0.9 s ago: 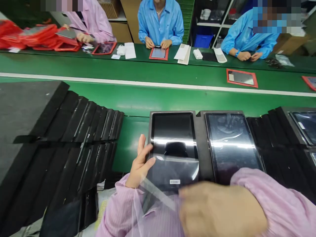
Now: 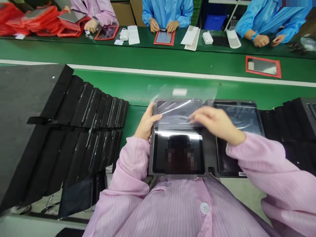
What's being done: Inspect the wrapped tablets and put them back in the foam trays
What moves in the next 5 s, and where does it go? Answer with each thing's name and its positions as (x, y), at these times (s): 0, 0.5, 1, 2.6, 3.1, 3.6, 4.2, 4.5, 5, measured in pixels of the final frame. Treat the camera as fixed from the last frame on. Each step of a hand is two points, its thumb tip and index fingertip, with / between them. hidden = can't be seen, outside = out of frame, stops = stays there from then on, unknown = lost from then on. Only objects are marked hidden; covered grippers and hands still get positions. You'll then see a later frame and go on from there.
gray tablet in clear sleeve: (178, 138) (177, 129) (177, 129) (174, 139) (175, 143) (177, 149) (241, 118) (249, 136) (252, 143)
gray tablet in clear sleeve: (239, 137) (238, 141) (234, 139) (244, 145) (205, 109) (188, 148) (262, 109) (265, 130) (265, 136)
left hand: (162, 115)/(156, 99) (216, 155)/(223, 146) (215, 146)/(217, 137) (166, 131)/(153, 115) unknown
right hand: (192, 120)/(188, 123) (247, 103)/(242, 101) unknown

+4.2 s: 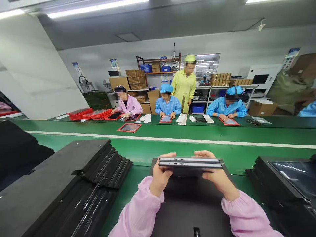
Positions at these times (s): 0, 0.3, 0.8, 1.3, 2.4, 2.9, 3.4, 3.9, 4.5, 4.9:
gray tablet in clear sleeve: (190, 166) (193, 175) (195, 179) (177, 181) (189, 181) (189, 180) (188, 180) (192, 194) (191, 190) (195, 178)
gray tablet in clear sleeve: (190, 160) (193, 170) (194, 173) (178, 174) (194, 181) (193, 180) (193, 180) (197, 193) (197, 191) (201, 179)
left hand: (172, 169)/(173, 159) (172, 183)/(175, 173) (175, 184)/(176, 176) (165, 177)/(166, 172) (186, 149)/(185, 146) (186, 150)/(185, 146) (187, 154)/(186, 145) (188, 157)/(186, 144) (185, 174)/(182, 153) (188, 132)/(197, 133)
right hand: (200, 173)/(197, 158) (202, 181)/(196, 169) (203, 182)/(199, 172) (195, 187)/(191, 173) (188, 149)/(185, 147) (187, 150)/(186, 148) (188, 155)/(186, 148) (189, 158)/(187, 146) (198, 174)/(194, 160) (192, 138)/(188, 133)

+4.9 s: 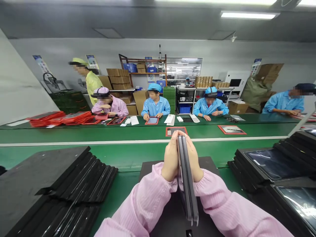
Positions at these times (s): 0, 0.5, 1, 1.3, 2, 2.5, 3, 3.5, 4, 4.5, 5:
gray tablet in clear sleeve: (184, 176) (182, 157) (179, 173) (184, 176) (186, 190) (182, 185) (183, 162) (170, 181) (174, 182) (187, 182) (207, 181)
gray tablet in clear sleeve: (190, 176) (188, 158) (185, 174) (191, 178) (192, 193) (190, 188) hidden hidden hidden (155, 198) (153, 185)
left hand: (176, 133)/(185, 133) (174, 128)/(182, 128) (174, 157)/(173, 139) (176, 161)/(176, 142) (176, 149)/(177, 140) (187, 167)/(190, 159) (184, 184)/(184, 180) (165, 200)/(165, 193) (167, 204)/(167, 194) (158, 192)/(155, 192) (145, 195)/(143, 187)
right hand: (180, 137)/(176, 133) (179, 132)/(174, 130) (183, 156)/(180, 141) (191, 164)/(184, 146) (186, 153)/(181, 142) (192, 171)/(187, 175) (201, 145)/(201, 147) (170, 188)/(177, 203) unknown

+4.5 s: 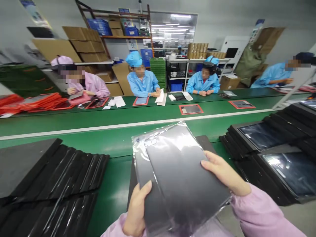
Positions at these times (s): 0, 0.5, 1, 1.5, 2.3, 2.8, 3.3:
gray tablet in clear sleeve: (188, 174) (206, 165) (202, 166) (202, 166) (204, 169) (202, 172) (269, 184)
gray tablet in clear sleeve: (151, 188) (147, 174) (162, 168) (173, 170) (151, 182) (150, 174) (208, 140)
black foam tray: (178, 178) (178, 178) (178, 178) (178, 178) (182, 178) (176, 174) (229, 161)
left hand: (153, 182)/(150, 180) (139, 187)/(136, 177) (154, 188)/(151, 183) (159, 188)/(158, 180) (136, 174)/(134, 161) unknown
right hand: (201, 160)/(195, 158) (198, 172)/(190, 161) (182, 160)/(192, 170) unknown

